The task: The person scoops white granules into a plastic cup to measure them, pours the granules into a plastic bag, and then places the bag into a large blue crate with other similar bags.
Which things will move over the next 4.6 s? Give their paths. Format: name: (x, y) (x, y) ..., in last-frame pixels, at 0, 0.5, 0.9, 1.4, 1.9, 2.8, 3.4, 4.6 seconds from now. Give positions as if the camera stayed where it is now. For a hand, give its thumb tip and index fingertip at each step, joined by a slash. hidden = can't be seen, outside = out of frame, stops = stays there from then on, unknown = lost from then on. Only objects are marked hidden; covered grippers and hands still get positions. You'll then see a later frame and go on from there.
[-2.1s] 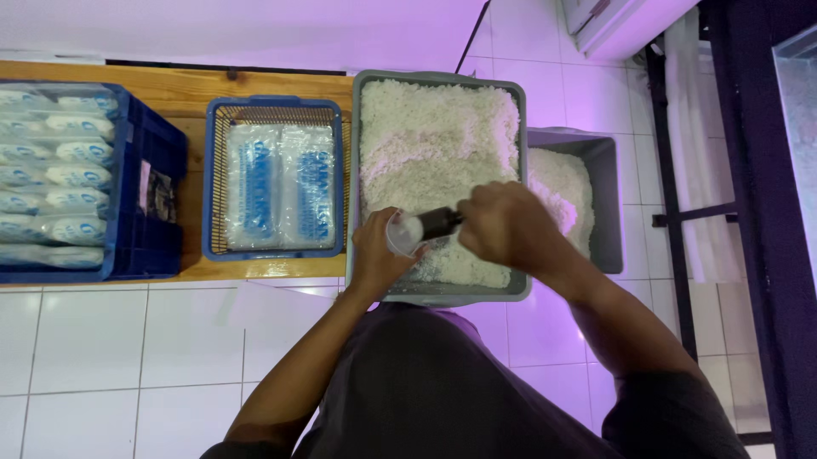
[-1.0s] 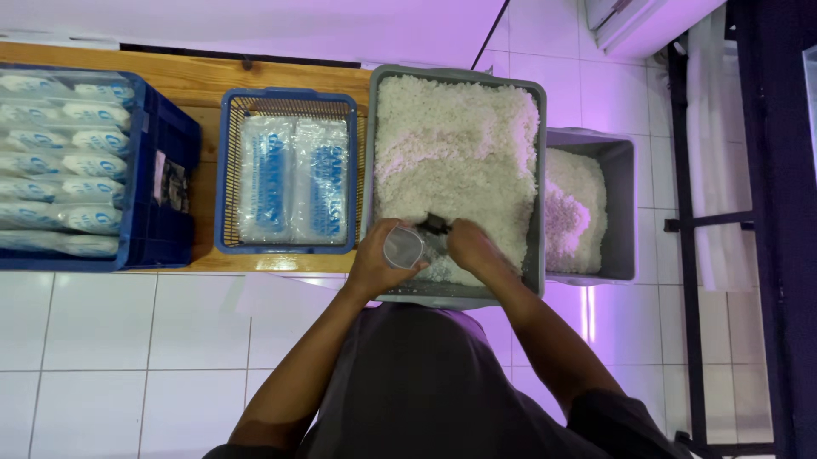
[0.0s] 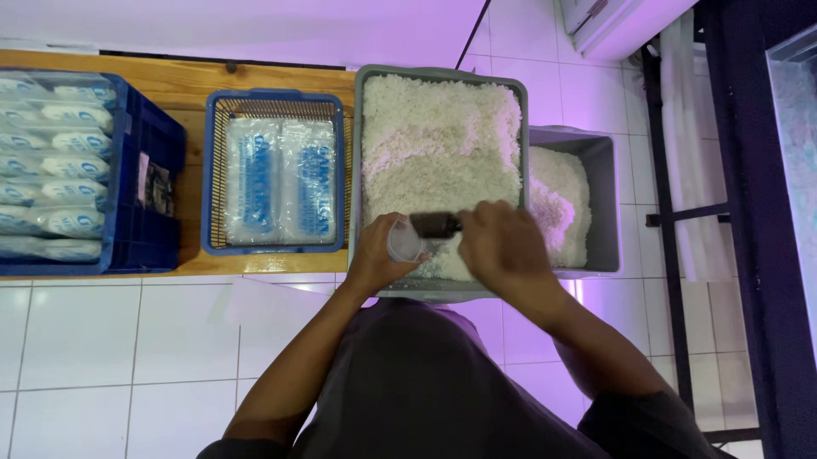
dark metal scoop: (434, 226) (425, 241) (437, 225) (431, 234) (458, 218) (449, 210) (410, 243) (450, 215)
right hand: (464, 243)/(471, 239) (438, 255)/(442, 258) (455, 237)/(457, 233) (454, 239)/(465, 236) (496, 213)/(494, 213) (474, 217)/(473, 211) (430, 234)/(433, 235) (476, 220)/(473, 211)

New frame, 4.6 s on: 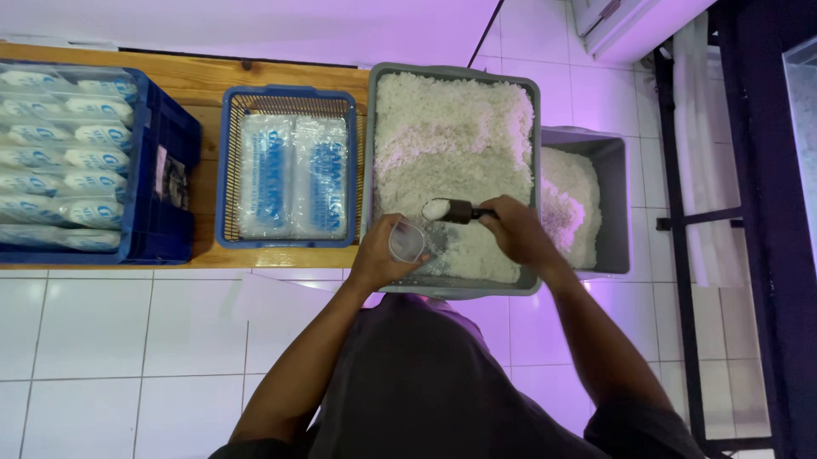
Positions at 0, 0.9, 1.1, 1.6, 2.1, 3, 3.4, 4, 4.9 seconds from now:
dark metal scoop: (457, 212) (459, 225) (462, 239) (442, 215) (452, 229) (444, 237) (435, 216) (439, 236) (460, 218)
right hand: (483, 217)/(481, 208) (489, 242)/(488, 240) (480, 255)/(484, 255) (463, 229)/(463, 231) (485, 239)/(485, 234) (459, 257)/(464, 255) (449, 229)/(452, 229) (460, 245)/(478, 248) (483, 233)/(493, 233)

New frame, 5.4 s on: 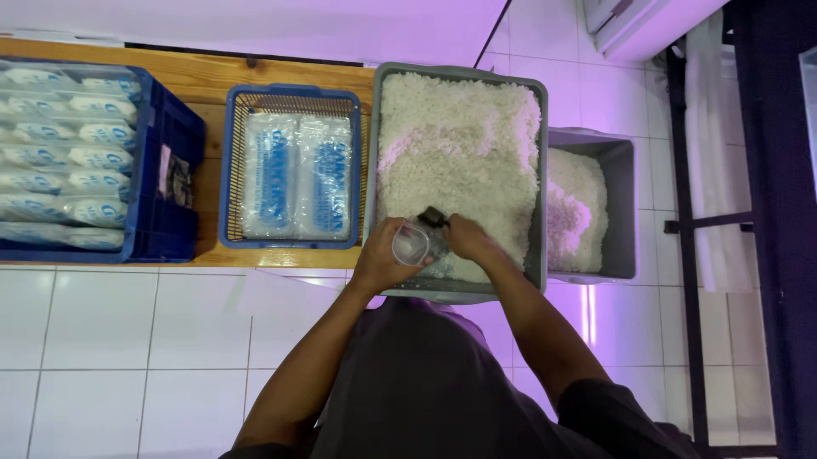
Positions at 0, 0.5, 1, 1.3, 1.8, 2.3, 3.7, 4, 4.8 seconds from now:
dark metal scoop: (433, 218) (472, 225) (411, 247) (405, 249) (459, 210) (437, 222) (439, 236) (456, 256) (459, 220)
right hand: (443, 229)/(450, 231) (498, 234)/(496, 221) (430, 252)/(438, 254) (418, 248)/(428, 255) (494, 224)/(486, 204) (445, 237)/(455, 239) (465, 251)/(479, 243) (473, 265)/(480, 265) (485, 237)/(486, 232)

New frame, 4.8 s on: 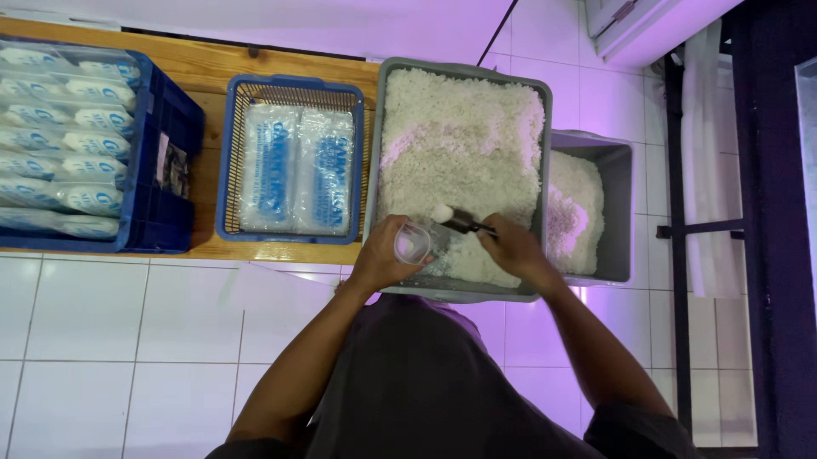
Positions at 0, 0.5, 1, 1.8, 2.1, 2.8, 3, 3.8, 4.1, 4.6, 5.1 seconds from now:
dark metal scoop: (458, 221) (438, 241) (444, 236) (438, 209) (465, 213) (417, 243) (404, 247) (457, 260) (424, 218) (459, 219) (428, 242)
right hand: (484, 238)/(484, 233) (462, 245)/(478, 243) (474, 248)/(480, 238) (450, 222)/(458, 225) (486, 228)/(487, 223) (437, 243)/(451, 251) (420, 244)/(433, 254) (470, 276)/(480, 276) (428, 239)/(440, 245) (486, 238)/(485, 231) (455, 251)/(463, 251)

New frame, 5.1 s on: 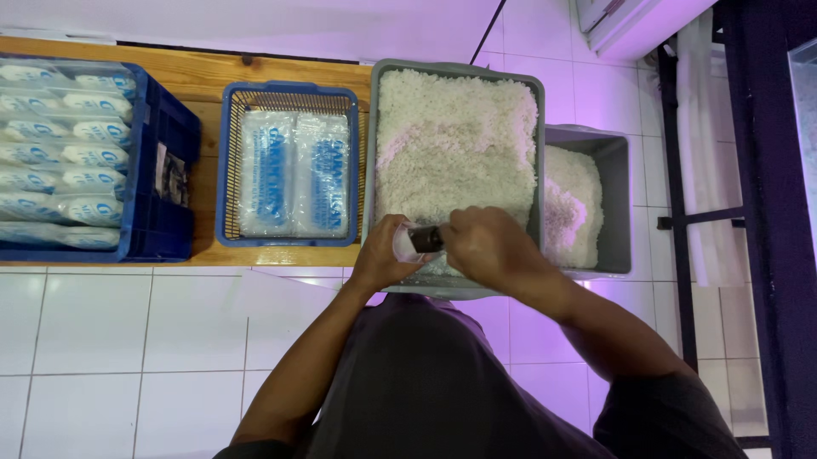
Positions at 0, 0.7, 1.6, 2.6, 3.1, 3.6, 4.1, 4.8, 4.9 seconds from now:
dark metal scoop: (425, 238) (458, 241) (459, 228) (438, 256) (423, 218) (457, 225) (426, 240) (493, 272) (491, 275)
right hand: (451, 246)/(460, 246) (474, 255)/(481, 253) (490, 241)/(486, 226) (451, 262)/(461, 264) (438, 235)/(444, 237) (490, 233)/(488, 223) (442, 246)/(458, 245) (505, 276)/(514, 272) (482, 263)/(496, 259)

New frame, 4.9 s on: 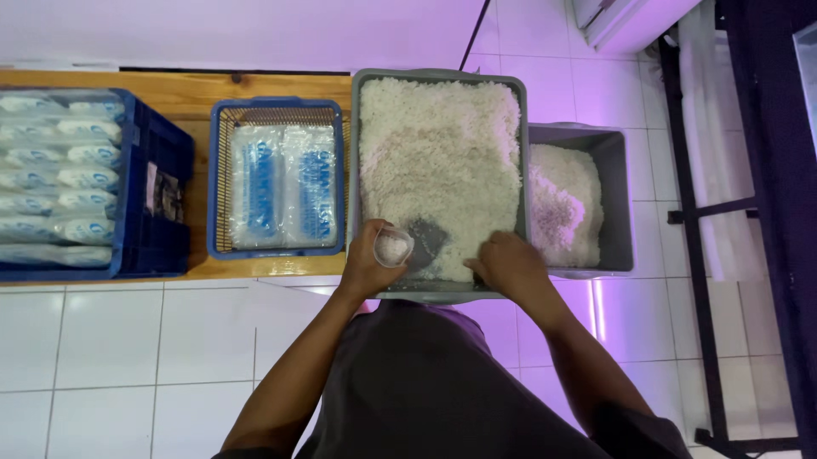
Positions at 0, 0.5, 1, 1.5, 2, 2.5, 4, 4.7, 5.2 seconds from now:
dark metal scoop: (479, 277) (510, 277) stops
clear plastic bag with blue lettering: (393, 246) (427, 204) (413, 201) (397, 194) (418, 199) (417, 205) (441, 247) (440, 242) (431, 237)
left hand: (409, 259)/(389, 224) (443, 225)/(404, 149) (432, 212)/(418, 190) (411, 192)/(394, 177) (436, 258)/(420, 192) (432, 257)/(427, 220) (440, 266)/(441, 234) (438, 257)/(443, 232) (433, 250)/(437, 225)
right hand: (471, 265)/(486, 260) (421, 255)/(427, 218) (421, 268)/(427, 218) (415, 261)/(416, 237) (413, 256)/(417, 244) (423, 269)/(422, 255) (421, 268)/(418, 231) (445, 256)/(435, 220) (443, 223)/(439, 216)

